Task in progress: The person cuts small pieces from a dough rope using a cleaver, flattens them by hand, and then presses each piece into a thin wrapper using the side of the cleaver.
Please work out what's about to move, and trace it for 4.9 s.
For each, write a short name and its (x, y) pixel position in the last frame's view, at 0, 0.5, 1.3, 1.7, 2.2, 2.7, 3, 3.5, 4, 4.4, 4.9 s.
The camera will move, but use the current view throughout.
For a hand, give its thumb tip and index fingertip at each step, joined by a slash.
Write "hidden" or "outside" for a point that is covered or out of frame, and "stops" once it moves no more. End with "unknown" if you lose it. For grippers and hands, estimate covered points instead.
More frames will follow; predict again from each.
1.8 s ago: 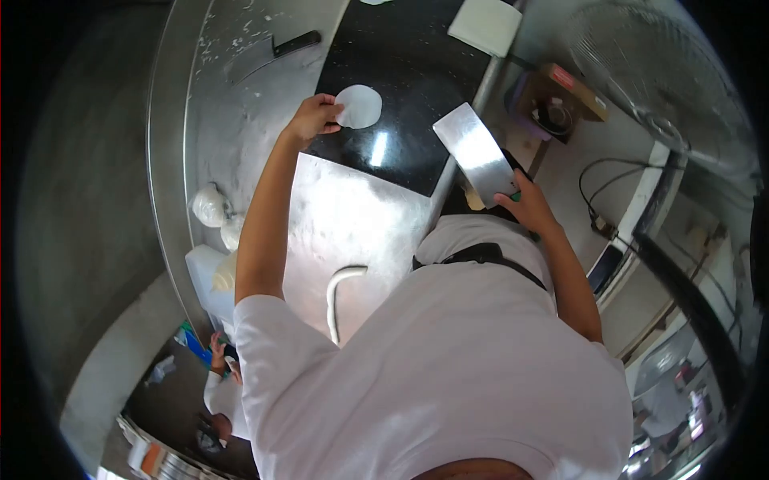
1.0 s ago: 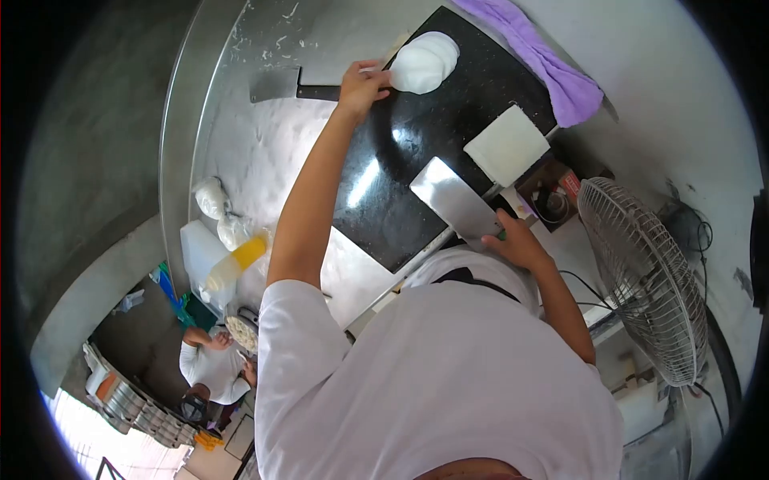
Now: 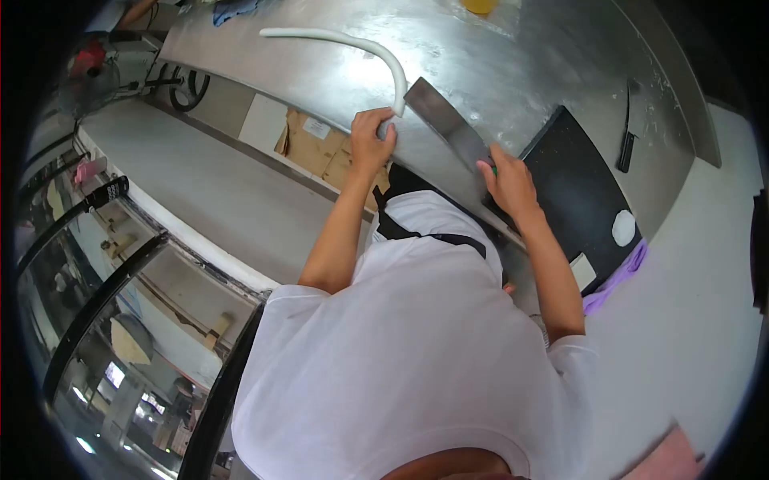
green-handled cleaver: (449, 126) (420, 109) (503, 305) (565, 298) (569, 277) (558, 303) (528, 256) (542, 235) (549, 242) (538, 243) (549, 244)
white dough rope: (356, 42) (348, 39) (375, 51) (388, 57) stops
white dough piece: hidden (395, 98) (540, 230) stops
left hand: (394, 120)/(391, 108) (400, 101)/(391, 92) (543, 223)/(561, 227) (554, 257)/(581, 231) (547, 260)/(571, 237) (598, 260)/(609, 239) (596, 241)/(613, 214) (543, 249)/(577, 248) (544, 256)/(576, 260) (532, 263)/(566, 269) (544, 262)/(579, 262)
right hand: (482, 162)/(492, 153) (448, 145)/(458, 134) (477, 306)/(474, 309) (553, 300)/(544, 292) (559, 285)/(551, 286) (543, 303)/(528, 301) (508, 265)/(504, 267) (519, 241)/(529, 252) (527, 244)/(536, 256) (509, 248)/(520, 257) (522, 256)/(535, 263)

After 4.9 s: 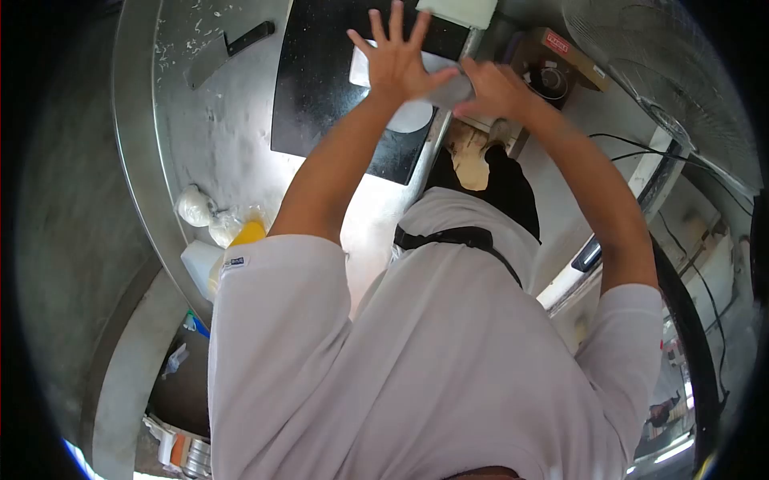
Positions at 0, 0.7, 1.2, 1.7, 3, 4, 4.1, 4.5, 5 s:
green-handled cleaver: (425, 74) (433, 88) (436, 63) (422, 54) (469, 146) (458, 49) (456, 45) (410, 31) (358, 67)
white dough piece: (410, 115) (410, 115) (410, 115) (410, 115) (323, 88) outside stops
left hand: (455, 69)/(429, 10) (463, 83)/(444, 19) (461, 59)/outside (431, 42)/outside (315, 84)/(305, 84) outside outside/(285, 5) (316, 236)/(322, 265) (306, 257)/(313, 256)
right hand: (458, 110)/(469, 70) (465, 122)/(475, 80) (471, 93)/(474, 56) (455, 73)/(463, 42) (487, 191)/(497, 170) (507, 78)/(510, 61) (506, 75)/(510, 57) (465, 50)/(462, 33) (407, 73)/(409, 60)

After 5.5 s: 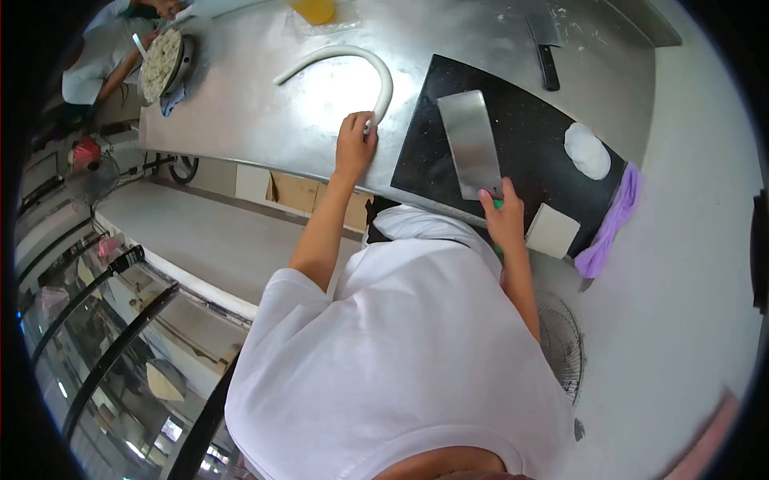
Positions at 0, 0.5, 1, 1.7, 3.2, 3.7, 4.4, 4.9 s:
green-handled cleaver: (471, 145) (419, 122) (364, 132) (494, 229) (544, 237) (466, 286) (466, 198) (474, 199)
white dough rope: (364, 54) (354, 51) (347, 50) (361, 54) stops
white dough piece: hidden hidden (325, 115) (465, 156) hidden (476, 207) stops
left hand: (375, 125)/(372, 112) (345, 118)/(341, 107) (334, 119)/(335, 109) (471, 153)/(484, 152) (492, 231)/(511, 203) (542, 221)/(556, 193) (476, 217)/(519, 200) (473, 222)/(521, 220)
right hand: (482, 190)/(494, 182) (437, 159)/(449, 151) (385, 165)/(396, 158) (458, 248)/(466, 251) (531, 243)/(523, 250) (447, 290)/(431, 291) (435, 217)/(465, 222) (437, 204)/(472, 217)

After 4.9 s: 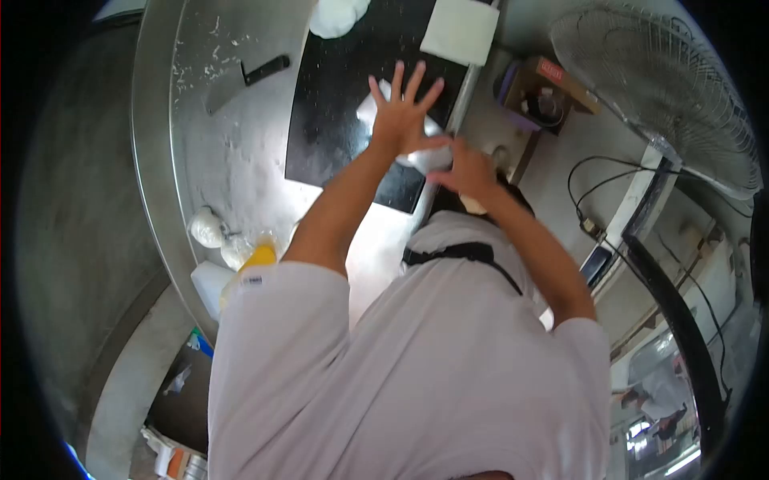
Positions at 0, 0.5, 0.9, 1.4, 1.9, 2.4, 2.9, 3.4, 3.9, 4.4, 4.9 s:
green-handled cleaver: (423, 134) (434, 139) (433, 138) (440, 116) (433, 94) (423, 112) (424, 72) (427, 129) (423, 201) (437, 155) (450, 98)
white dough piece: (406, 160) (406, 160) (406, 160) (406, 160) (406, 160) (406, 160) (406, 160) (413, 157) (376, 130) (343, 132) (343, 107)
left hand: (449, 136)/(443, 78) (458, 155)/(467, 95) (460, 139)/(451, 81) (464, 110)/(437, 53) (459, 88)/(422, 27) (445, 110)/(440, 52) (433, 74)/(433, 20) (409, 127)/(436, 121) (367, 118)/(364, 114) (337, 134)/(307, 131) (343, 117)/(334, 116)
right hand: (432, 171)/(448, 133) (440, 172)/(466, 132) (452, 165)/(465, 123) (466, 145)/(471, 102) (460, 117)/(459, 76) (445, 149)/(457, 109) (445, 92)/(451, 69) (446, 163)/(452, 145) (450, 236)/(459, 217) (476, 180)/(479, 161) (500, 118)/(500, 101)

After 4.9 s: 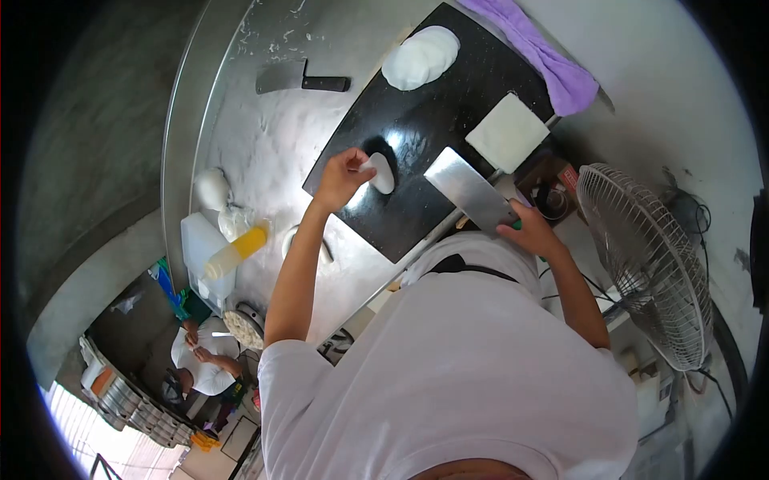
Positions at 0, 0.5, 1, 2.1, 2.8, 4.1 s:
green-handled cleaver: (469, 191) (474, 173) (472, 168) (347, 267) (331, 265) (520, 144)
white dough piece: (380, 173) (402, 64) (400, 72) (397, 77) stops
white dough piece: hidden hidden hidden (323, 294) (306, 298) hidden
left hand: (375, 169)/(368, 164) (392, 59)/(385, 60) (388, 89)/(367, 87) (347, 280)/(336, 278) (321, 279)/(316, 282) (471, 203)/(457, 155)
right hand: (499, 226)/(507, 210) (503, 211)/(511, 193) (501, 207)/(505, 181) (370, 270)/(369, 260) (357, 277)/(359, 262) (520, 172)/(528, 172)

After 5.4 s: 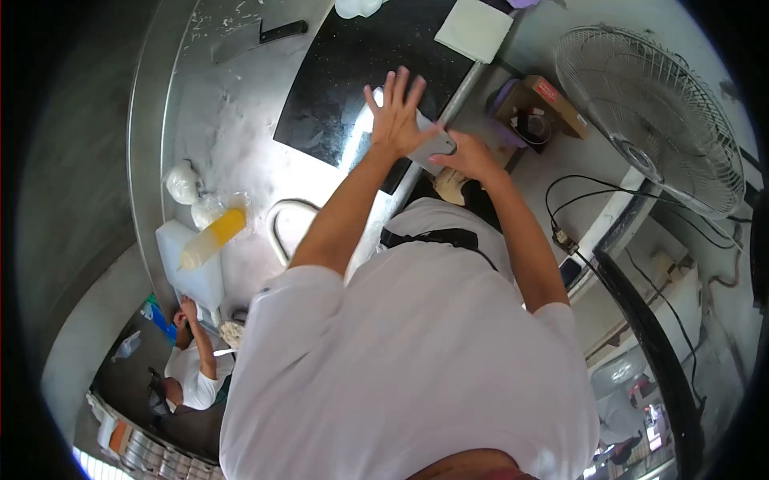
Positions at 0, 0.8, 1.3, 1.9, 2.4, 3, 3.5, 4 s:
green-handled cleaver: (419, 138) (422, 97) (430, 91) (426, 93) (434, 102) (437, 77) (428, 84) (441, 73)
left hand: (440, 123)/(417, 75) (451, 101)/(454, 46) (459, 90)/(451, 34) (457, 93)/(443, 32) (458, 102)/(448, 41) (463, 73)/(451, 15) (445, 82)/(456, 25) (422, 104)/(453, 76)
right hand: (433, 158)/(445, 141) (431, 137)/(453, 109) (442, 126)/(466, 89) (447, 126)/(462, 90) (453, 133)/(468, 97) (452, 109)/(466, 78) (442, 118)/(465, 87) (453, 93)/(466, 68)

